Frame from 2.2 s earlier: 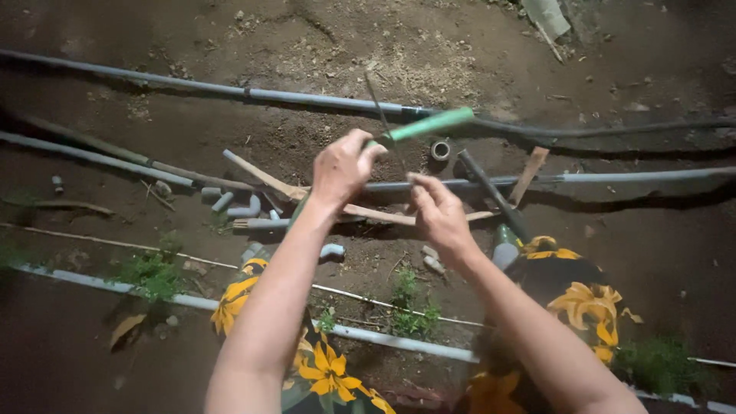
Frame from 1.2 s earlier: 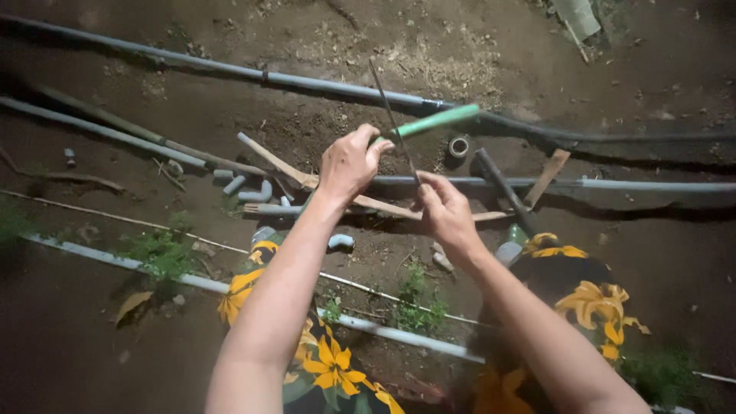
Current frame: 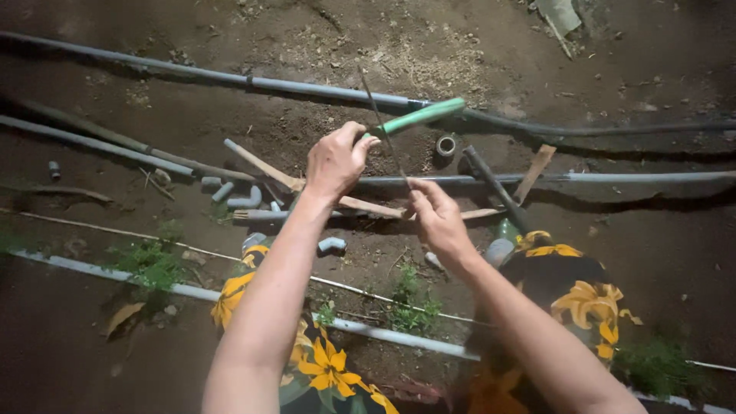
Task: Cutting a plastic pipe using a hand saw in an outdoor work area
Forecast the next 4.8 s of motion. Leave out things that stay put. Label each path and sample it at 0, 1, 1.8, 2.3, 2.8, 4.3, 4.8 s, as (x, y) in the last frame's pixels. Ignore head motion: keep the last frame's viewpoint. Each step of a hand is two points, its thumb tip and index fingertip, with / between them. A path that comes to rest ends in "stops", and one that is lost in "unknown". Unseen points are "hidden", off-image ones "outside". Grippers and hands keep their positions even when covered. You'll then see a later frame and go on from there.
green plastic hose: (388, 127) (406, 136) (409, 138) (400, 133) (387, 126) (405, 136) (411, 139)
thin hacksaw blade: (385, 131) (393, 116) (397, 119) (391, 118) (384, 126) (389, 111) (396, 110)
left hand: (377, 141)/(368, 132) (390, 148)/(382, 136) (391, 148)/(384, 137) (385, 144)/(377, 135) (375, 141)/(368, 131) (387, 145)/(379, 136) (394, 148)/(388, 139)
right hand: (413, 192)/(403, 180) (419, 176)/(410, 162) (423, 180)/(415, 166) (416, 180)/(407, 166) (411, 188)/(401, 176) (419, 178)/(410, 165) (422, 178)/(414, 164)

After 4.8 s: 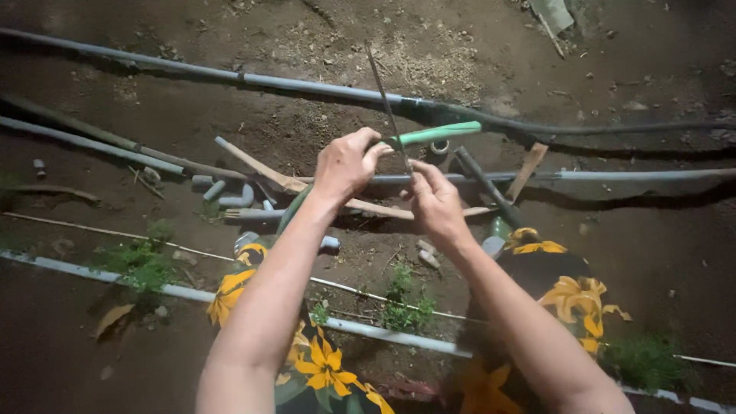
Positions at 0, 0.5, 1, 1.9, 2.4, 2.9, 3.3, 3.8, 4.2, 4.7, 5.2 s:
green plastic hose: (404, 139) (376, 134) (372, 126) (379, 125) (388, 128) (402, 138) (401, 138) (392, 134) (393, 138) (378, 127) (367, 121)
thin hacksaw blade: (389, 110) (413, 111) (377, 134) (379, 128) (382, 124) (390, 119) (388, 118) (383, 114) (382, 113) (377, 129) (371, 135)
left hand: (387, 149)/(381, 139) (363, 149)/(354, 142) (357, 143)/(352, 131) (373, 143)/(364, 130) (381, 146)/(373, 135) (388, 151)/(379, 138) (386, 150)/(376, 138) (380, 149)/(370, 135) (383, 152)/(373, 140) (367, 142)/(358, 133) (360, 140)/(349, 130)
right hand: (415, 178)/(407, 165) (434, 181)/(425, 168) (411, 194)/(401, 183) (409, 191)/(401, 179) (414, 185)/(404, 172) (413, 177)/(404, 165) (414, 180)/(405, 166) (407, 183)/(398, 169) (409, 182)/(400, 167) (402, 191)/(393, 175) (400, 195)/(390, 178)

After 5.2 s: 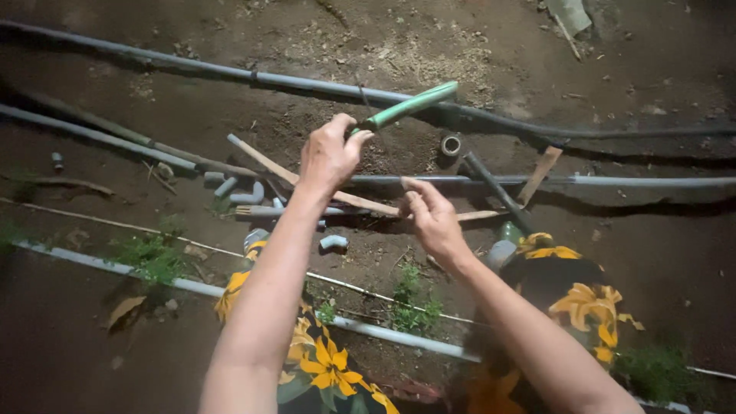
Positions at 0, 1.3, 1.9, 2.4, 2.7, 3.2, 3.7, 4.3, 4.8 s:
green plastic hose: (378, 120) (397, 132) (400, 134) (381, 123) (397, 129) (377, 126) (385, 126) (393, 136) (391, 133)
thin hacksaw blade: (382, 133) (392, 124) (395, 123) (382, 133) (393, 125) (394, 129) (387, 134) (390, 136) (392, 130)
left hand: (371, 139)/(360, 129) (389, 152)/(381, 139) (388, 151)/(378, 136) (377, 142)/(367, 130) (385, 146)/(374, 133) (365, 148)/(359, 135) (371, 145)/(366, 133) (379, 151)/(373, 137) (378, 150)/(372, 137)
right hand: (410, 195)/(400, 178) (418, 186)/(409, 172) (417, 187)/(407, 172) (413, 196)/(405, 180) (416, 190)/(407, 174) (427, 194)/(418, 181) (420, 199)/(412, 186) (419, 191)/(409, 177) (425, 196)/(416, 184)

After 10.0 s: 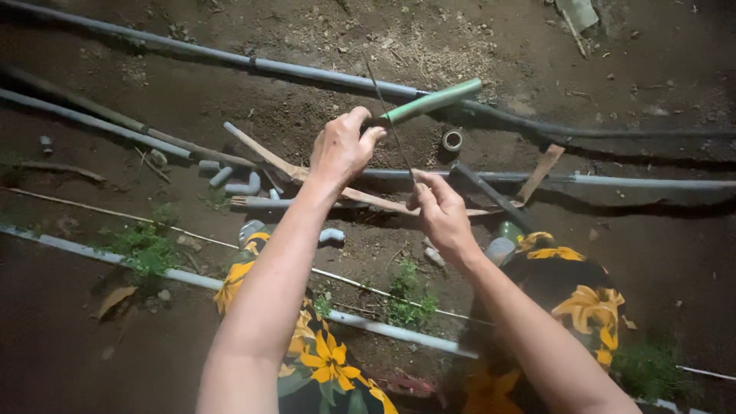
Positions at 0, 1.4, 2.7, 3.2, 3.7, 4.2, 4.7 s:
green plastic hose: (391, 116) (412, 125) (408, 125) (409, 124) (406, 123) (386, 111) (385, 115)
thin hacksaw blade: (390, 121) (403, 110) (401, 112) (402, 113) (398, 108) (391, 124) (390, 125)
left hand: (380, 133)/(372, 120) (399, 139)/(391, 128) (397, 141)/(389, 129) (397, 140)/(388, 127) (396, 139)/(386, 127) (382, 128)/(371, 116) (380, 132)/(369, 124)
right hand: (417, 185)/(406, 173) (426, 173)/(417, 159) (425, 175)/(415, 161) (424, 172)/(414, 157) (425, 176)/(415, 163) (419, 186)/(410, 171) (418, 190)/(410, 175)

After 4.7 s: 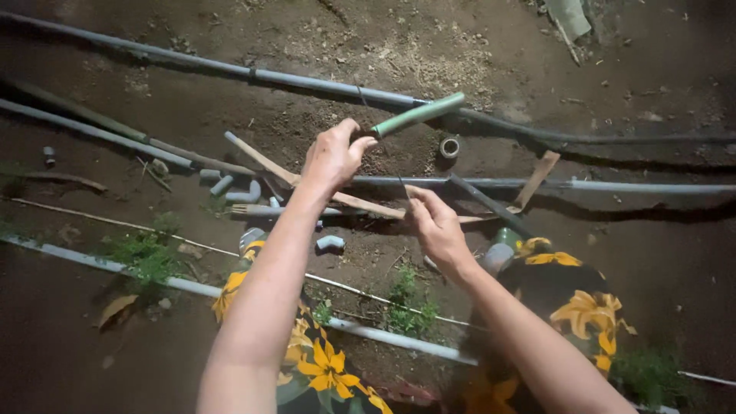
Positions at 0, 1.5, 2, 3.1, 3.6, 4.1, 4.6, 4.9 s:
green plastic hose: (378, 131) (385, 135) (387, 135) (391, 134) (392, 133) (391, 132) (404, 146) (388, 130)
thin hacksaw blade: (383, 141) (390, 140) (388, 135) (392, 136) (393, 137) (389, 129) (396, 126) (388, 129)
left hand: (374, 148)/(363, 140) (375, 150)/(368, 138) (376, 149)/(369, 136) (380, 149)/(375, 139) (380, 149)/(375, 140) (380, 148)/(376, 139) (391, 157)/(386, 148) (379, 149)/(375, 138)
right hand: (412, 204)/(403, 189) (419, 198)/(410, 187) (419, 198)/(410, 188) (419, 195)/(411, 180) stops

